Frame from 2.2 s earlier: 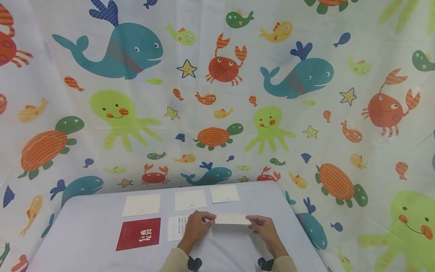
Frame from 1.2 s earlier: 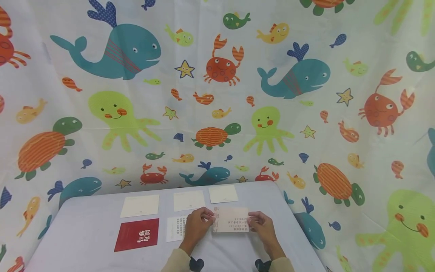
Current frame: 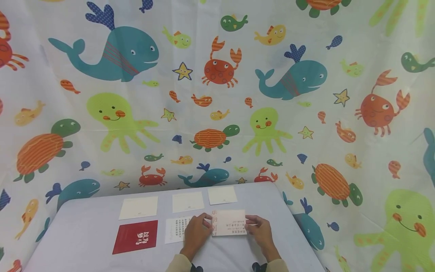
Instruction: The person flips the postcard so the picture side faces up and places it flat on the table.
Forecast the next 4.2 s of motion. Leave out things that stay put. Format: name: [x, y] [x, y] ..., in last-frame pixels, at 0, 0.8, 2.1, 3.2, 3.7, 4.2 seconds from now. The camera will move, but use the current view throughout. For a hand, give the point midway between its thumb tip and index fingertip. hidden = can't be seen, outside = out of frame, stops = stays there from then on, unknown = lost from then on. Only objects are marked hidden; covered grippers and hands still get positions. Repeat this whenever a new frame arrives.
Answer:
left hand: [208, 225] [207, 227] [205, 221] [205, 205] [206, 200] [205, 198]
right hand: [242, 223] [242, 225] [241, 219] [236, 202] [234, 197] [232, 195]

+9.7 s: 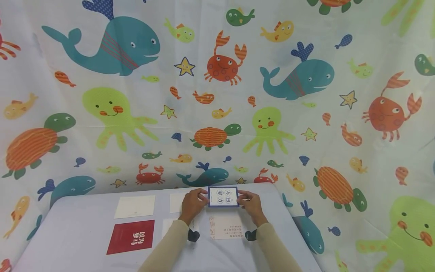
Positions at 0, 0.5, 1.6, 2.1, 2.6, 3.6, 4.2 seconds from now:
left hand: [203, 198] [205, 201] [204, 204] [203, 205] [203, 205] [201, 203] [192, 202]
right hand: [234, 197] [235, 199] [234, 203] [233, 204] [233, 204] [231, 201] [220, 200]

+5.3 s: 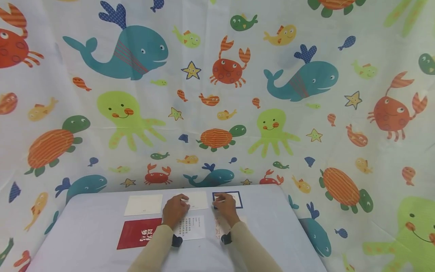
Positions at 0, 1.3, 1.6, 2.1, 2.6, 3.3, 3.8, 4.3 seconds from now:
left hand: [184, 203] [174, 205] [174, 205] [174, 206] [173, 207] [175, 204] [173, 203] [172, 202]
right hand: [210, 200] [201, 203] [200, 203] [202, 201] stops

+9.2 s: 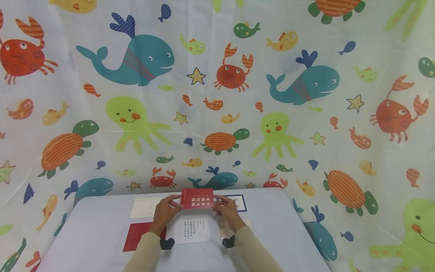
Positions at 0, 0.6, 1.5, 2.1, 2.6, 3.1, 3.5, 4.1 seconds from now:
left hand: [176, 202] [177, 204] [176, 209] stops
right hand: [209, 201] [210, 203] [208, 207] [208, 210] [209, 211] [210, 209] [207, 209] [205, 210]

